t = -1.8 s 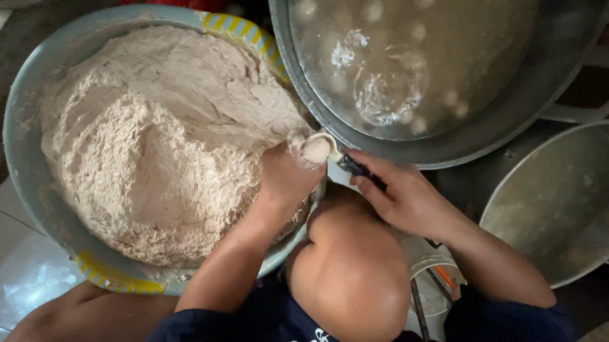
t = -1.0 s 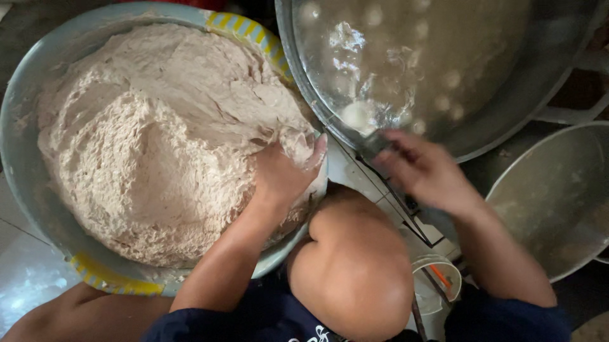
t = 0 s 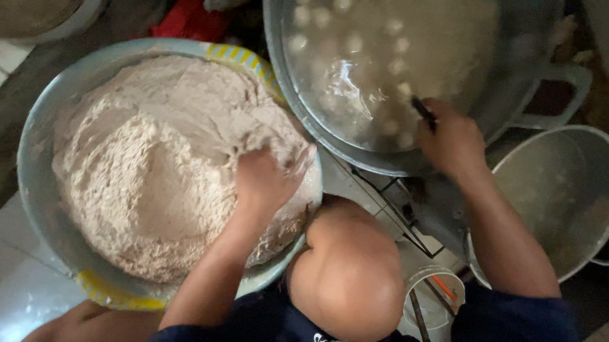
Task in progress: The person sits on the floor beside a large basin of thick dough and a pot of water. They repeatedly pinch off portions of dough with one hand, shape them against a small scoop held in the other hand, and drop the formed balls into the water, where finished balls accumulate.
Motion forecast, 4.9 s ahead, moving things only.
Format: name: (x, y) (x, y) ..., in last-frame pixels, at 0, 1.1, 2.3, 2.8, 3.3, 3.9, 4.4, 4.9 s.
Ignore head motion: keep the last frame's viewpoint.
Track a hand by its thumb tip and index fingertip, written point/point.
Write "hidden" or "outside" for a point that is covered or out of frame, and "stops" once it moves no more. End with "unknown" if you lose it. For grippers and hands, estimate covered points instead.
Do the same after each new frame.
small white scoop with black handle: (417, 104) (369, 137) (400, 106) (331, 169) (405, 99) (326, 165) (412, 77) (345, 145)
left hand: (307, 151)/(276, 149) (314, 157)/(293, 155) (313, 151)/(304, 155) (319, 160)/(303, 159) (313, 155)/(297, 157) (305, 158)/(290, 150) (287, 122)/(256, 141) (308, 145)/(298, 151)
right hand: (425, 127)/(428, 102) (385, 156)/(379, 132) (409, 135)/(406, 117) (353, 188)/(337, 170) (411, 126)/(411, 104) (343, 181)/(328, 165) (418, 96)/(424, 68) (372, 163)/(362, 149)

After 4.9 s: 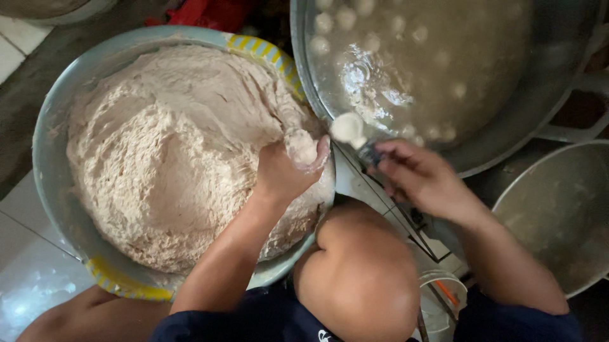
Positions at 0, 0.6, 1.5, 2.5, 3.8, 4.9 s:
small white scoop with black handle: (362, 144) (381, 125) (347, 157) (337, 174) (347, 130) (340, 138)
left hand: (324, 143)/(312, 147) (324, 147)/(291, 146) (325, 153)/(312, 150) (330, 153)/(314, 156) (324, 165)/(293, 171) (310, 136)/(302, 131)
right hand: (388, 165)/(378, 149) (393, 148)/(385, 127) (370, 174)/(357, 158) (359, 192)/(345, 172) (361, 150)/(351, 129) (365, 155)/(352, 143)

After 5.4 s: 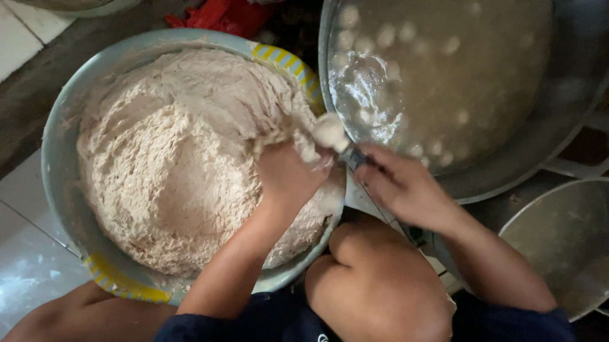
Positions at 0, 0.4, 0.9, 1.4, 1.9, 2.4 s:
small white scoop with black handle: (345, 148) (381, 99) (334, 165) (391, 91) (336, 165) (405, 73)
left hand: (329, 150)/(296, 126) (329, 147)/(319, 142) (326, 157)/(313, 150) (326, 150)/(319, 144) (328, 158)/(309, 154) (329, 156)/(322, 149)
right hand: (366, 173)/(354, 150) (392, 131)/(384, 111) (355, 185)/(344, 159) (401, 122)/(396, 98) (356, 185)/(342, 158) (407, 103)/(406, 76)

